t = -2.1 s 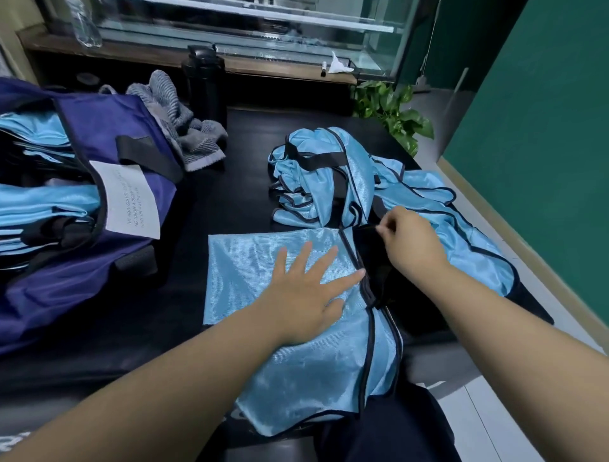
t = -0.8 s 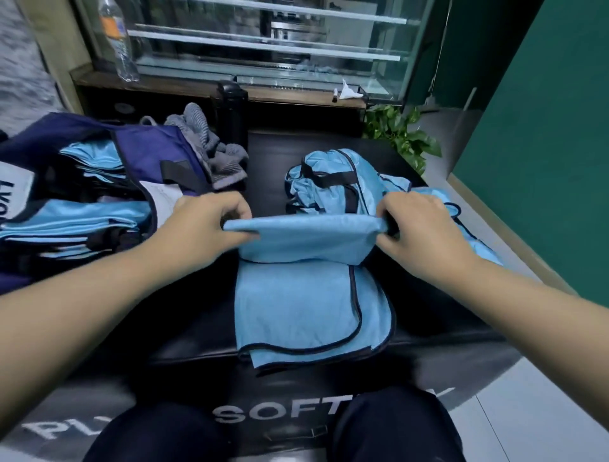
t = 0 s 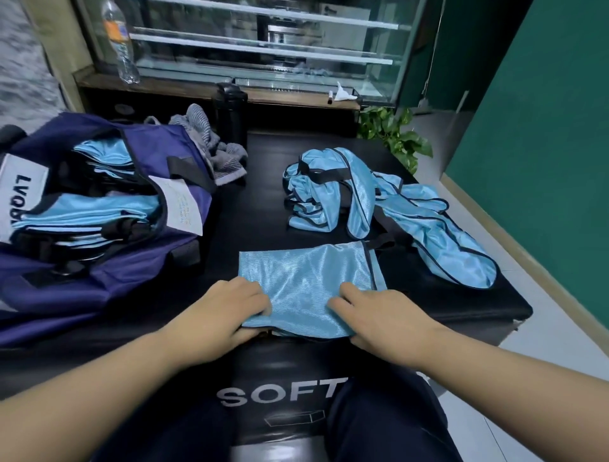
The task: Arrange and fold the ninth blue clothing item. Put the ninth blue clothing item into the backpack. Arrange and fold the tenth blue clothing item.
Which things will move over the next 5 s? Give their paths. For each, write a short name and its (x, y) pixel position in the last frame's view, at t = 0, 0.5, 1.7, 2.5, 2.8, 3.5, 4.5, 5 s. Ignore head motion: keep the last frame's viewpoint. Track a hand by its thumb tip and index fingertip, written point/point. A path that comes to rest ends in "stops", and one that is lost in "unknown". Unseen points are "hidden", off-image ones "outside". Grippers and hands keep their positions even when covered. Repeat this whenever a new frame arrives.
light blue sports bib with black trim: (306, 288) (265, 274) (273, 262) (273, 275) (277, 298) (194, 262) (125, 189) (77, 204)
left hand: (270, 324)/(266, 319) (321, 336)/(310, 329) (232, 260)/(237, 278) (238, 243)/(216, 265) (245, 266)/(233, 289) (177, 217)/(138, 190) (104, 170)/(119, 177) (145, 196)/(159, 182)
right hand: (352, 328)/(337, 305) (325, 272)/(295, 254) (309, 266)/(308, 277) (305, 265)/(311, 279) (308, 301)/(318, 306) (178, 224)/(194, 224) (137, 196)/(138, 195) (159, 195)/(140, 176)

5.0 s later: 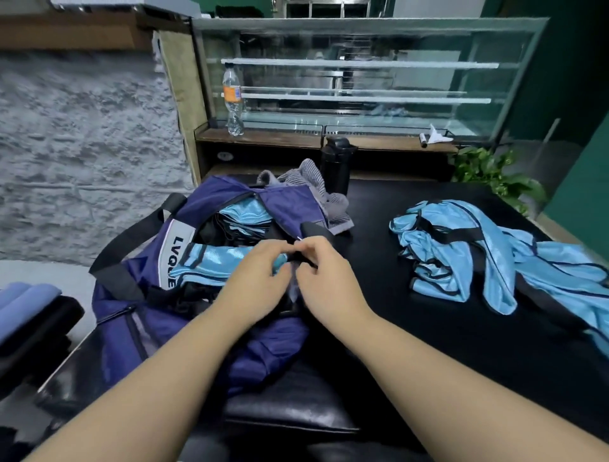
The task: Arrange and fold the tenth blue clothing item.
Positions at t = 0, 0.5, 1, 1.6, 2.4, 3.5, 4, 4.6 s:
light blue sports bib with black trim: (471, 243) (471, 243) (471, 243) (470, 243) (491, 304) (443, 407) (448, 413) (470, 431)
left hand: (287, 262)/(297, 246) (378, 348)/(386, 330) (376, 341)/(383, 306) (370, 338)/(378, 305) (463, 402)/(450, 397) (429, 451)/(422, 449) (478, 457)/(431, 366) (537, 461)/(502, 390)
right hand: (305, 265)/(291, 246) (512, 333)/(506, 304) (464, 291)/(492, 260) (488, 297)/(482, 286) (459, 434)/(438, 437) (511, 426)/(511, 395) (537, 428)/(529, 403) (529, 413)/(523, 423)

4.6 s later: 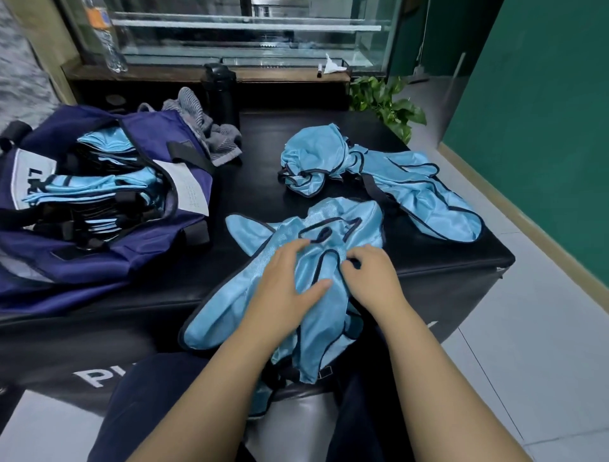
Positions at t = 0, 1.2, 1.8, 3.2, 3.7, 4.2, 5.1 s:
light blue sports bib with black trim: (309, 281) (313, 371) outside outside outside outside outside
left hand: (330, 278)/(313, 241) (256, 287)/(293, 244) (293, 376)/(323, 436) unknown
right hand: (346, 260)/(345, 268) (394, 229)/(404, 211) unknown

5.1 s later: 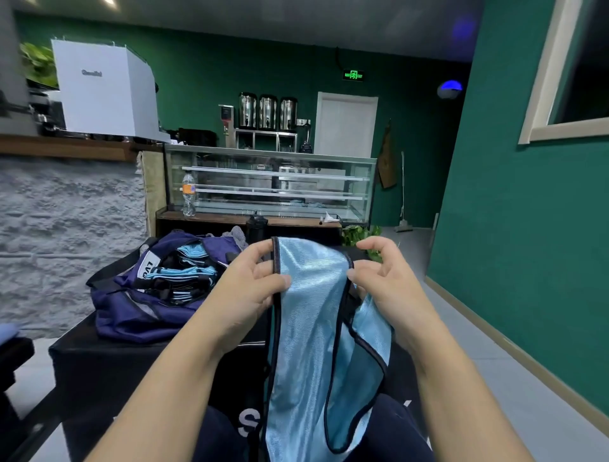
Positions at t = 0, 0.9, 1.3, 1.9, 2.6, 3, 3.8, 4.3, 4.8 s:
light blue sports bib with black trim: (319, 348) (320, 369) (339, 373) (326, 360) (301, 362) (290, 362) (300, 351) (301, 292) (317, 263)
left hand: (296, 282)/(296, 247) (296, 257)/(287, 276) (315, 307)/(327, 295) (341, 283)/(338, 284) (308, 289)/(300, 300) (323, 284)/(320, 289) (326, 278)/(299, 282) (321, 185)/(278, 184) (315, 133)/(300, 140)
right hand: (346, 273)/(348, 249) (332, 266)/(333, 281) (398, 282)/(397, 272) (350, 262)/(362, 259) (351, 272)/(345, 266) (325, 258)/(333, 254) (328, 260)/(331, 252) (355, 175)/(338, 172) (341, 119)/(344, 130)

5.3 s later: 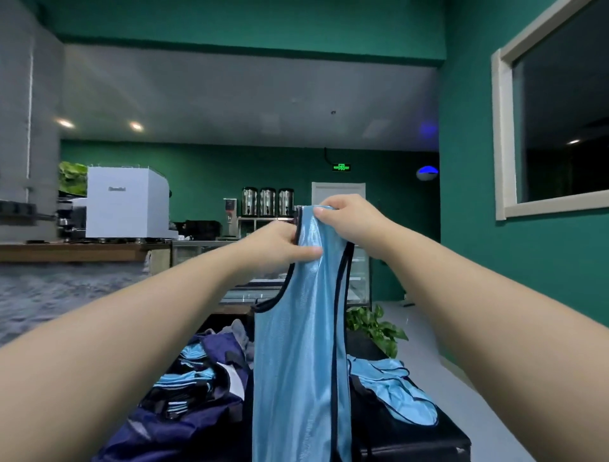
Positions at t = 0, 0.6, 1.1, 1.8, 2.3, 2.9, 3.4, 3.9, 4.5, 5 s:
light blue sports bib with black trim: (303, 343) (304, 375) (315, 399) (298, 396) (301, 389) (302, 417) (295, 431) (296, 450) (301, 449) (303, 426)
left hand: (323, 249)/(308, 257) (297, 318)/(288, 302) (286, 334)/(267, 330) (279, 356)/(268, 359) (280, 352)/(273, 361) (266, 389)/(273, 385) (271, 405)/(282, 396) (269, 404)/(283, 396) (278, 401)/(267, 394) (271, 355)/(272, 353)
right hand: (315, 205)/(313, 216) (380, 226)/(378, 239) (363, 245)/(366, 259) (328, 294)/(331, 303) (328, 306)/(330, 313) (325, 332)/(330, 338) (310, 368)/(308, 368) (320, 399)/(336, 390) (328, 400)/(337, 398) (330, 362)/(332, 365)

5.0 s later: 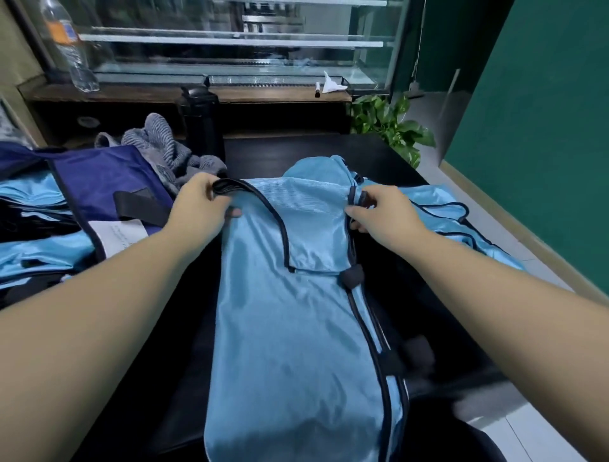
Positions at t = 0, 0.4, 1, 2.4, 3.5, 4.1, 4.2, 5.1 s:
light blue sports bib with black trim: (297, 319) (302, 379) (309, 387) (311, 385) (312, 393) (309, 390) (308, 389) (302, 361)
left hand: (226, 195)/(226, 192) (209, 336)/(242, 298) (339, 347)/(336, 294) (331, 320)/(332, 276) (342, 332)/(355, 310) (304, 357)/(341, 328) (307, 359)/(341, 328) (258, 263)/(248, 256)
right hand: (348, 208)/(352, 212) (370, 298)/(354, 282) (387, 304)/(372, 296) (360, 297)/(373, 297) (370, 345)/(371, 314) (374, 356)/(368, 336) (366, 325)/(391, 347) (354, 272)/(356, 260)

